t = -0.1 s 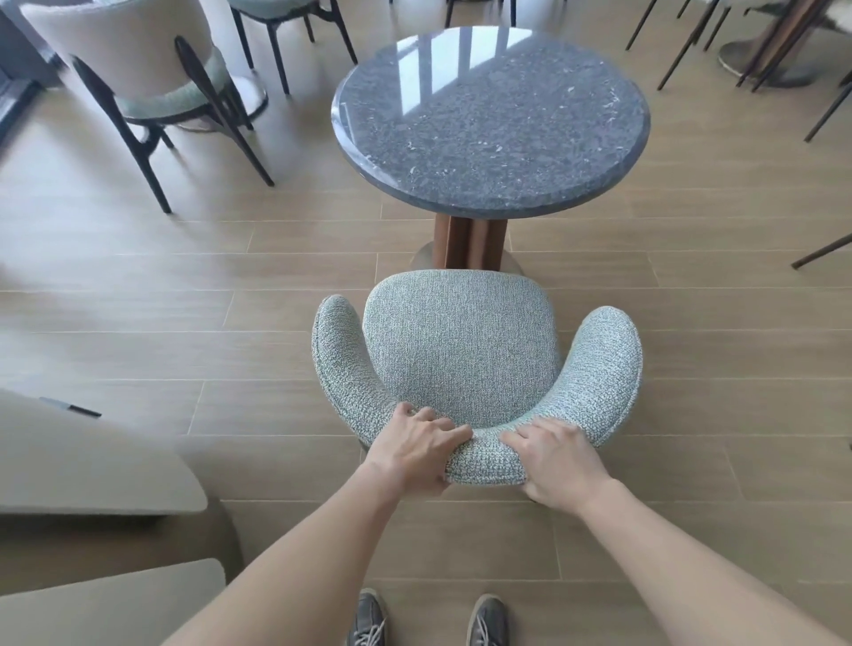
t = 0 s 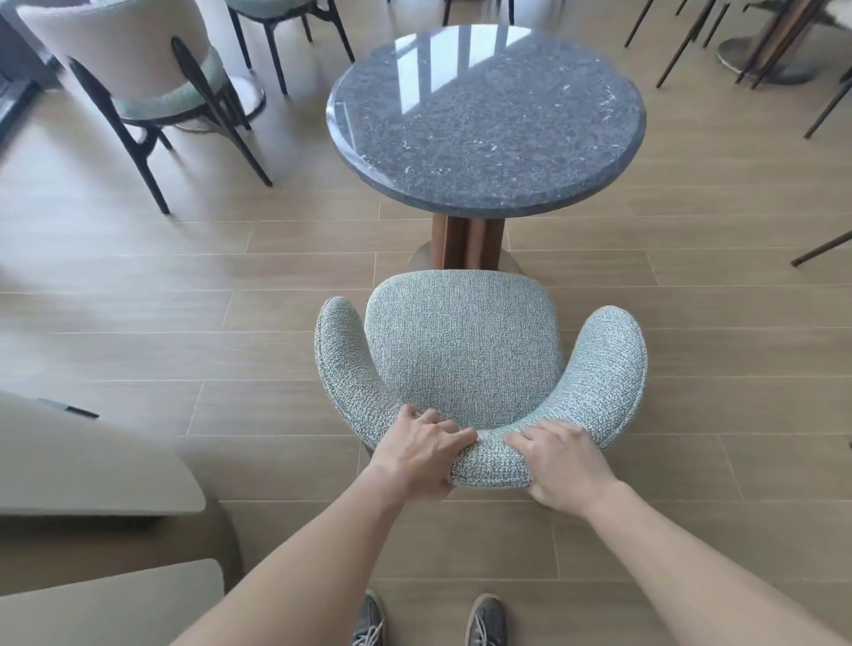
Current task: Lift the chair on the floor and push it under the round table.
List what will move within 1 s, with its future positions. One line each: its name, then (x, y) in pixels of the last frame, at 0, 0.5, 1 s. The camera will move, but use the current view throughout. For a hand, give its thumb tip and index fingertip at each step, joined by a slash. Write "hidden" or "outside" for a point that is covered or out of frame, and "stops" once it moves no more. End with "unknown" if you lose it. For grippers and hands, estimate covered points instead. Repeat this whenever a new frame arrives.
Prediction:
gray-green upholstered chair: (466, 368) (490, 364) (504, 378)
left hand: (454, 473)/(466, 432) (479, 468)/(487, 433) (518, 422)/(499, 391)
right hand: (523, 465)/(503, 425) (550, 460)/(529, 427) (517, 442)/(525, 390)

